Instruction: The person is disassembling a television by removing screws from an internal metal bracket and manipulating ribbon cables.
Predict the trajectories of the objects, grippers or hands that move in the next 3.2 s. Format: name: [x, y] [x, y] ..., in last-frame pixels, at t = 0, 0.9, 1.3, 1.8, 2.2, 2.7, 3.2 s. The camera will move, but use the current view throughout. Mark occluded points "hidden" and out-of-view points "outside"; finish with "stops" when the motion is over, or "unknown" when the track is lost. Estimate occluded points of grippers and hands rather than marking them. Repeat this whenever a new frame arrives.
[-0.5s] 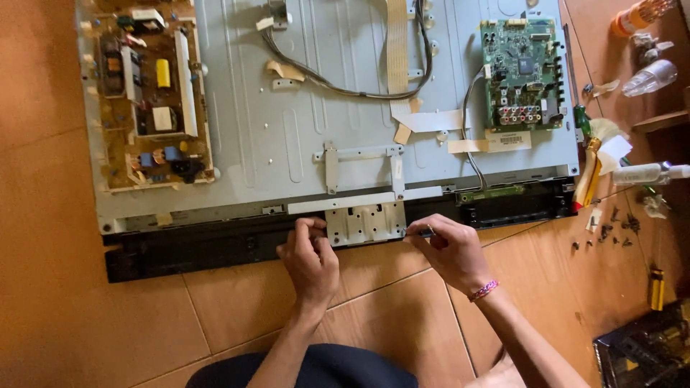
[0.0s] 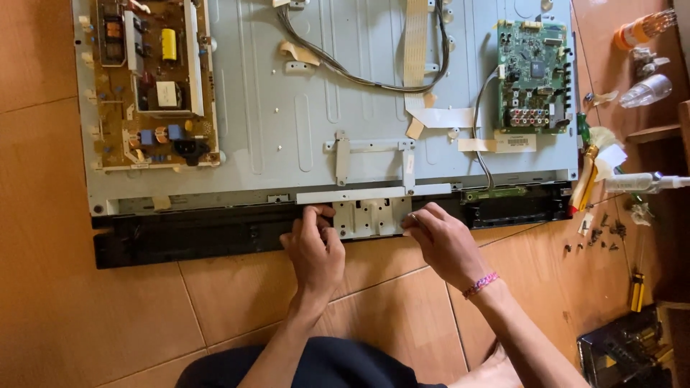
small screwdriver: [413, 221] [407, 222] [417, 229] stops

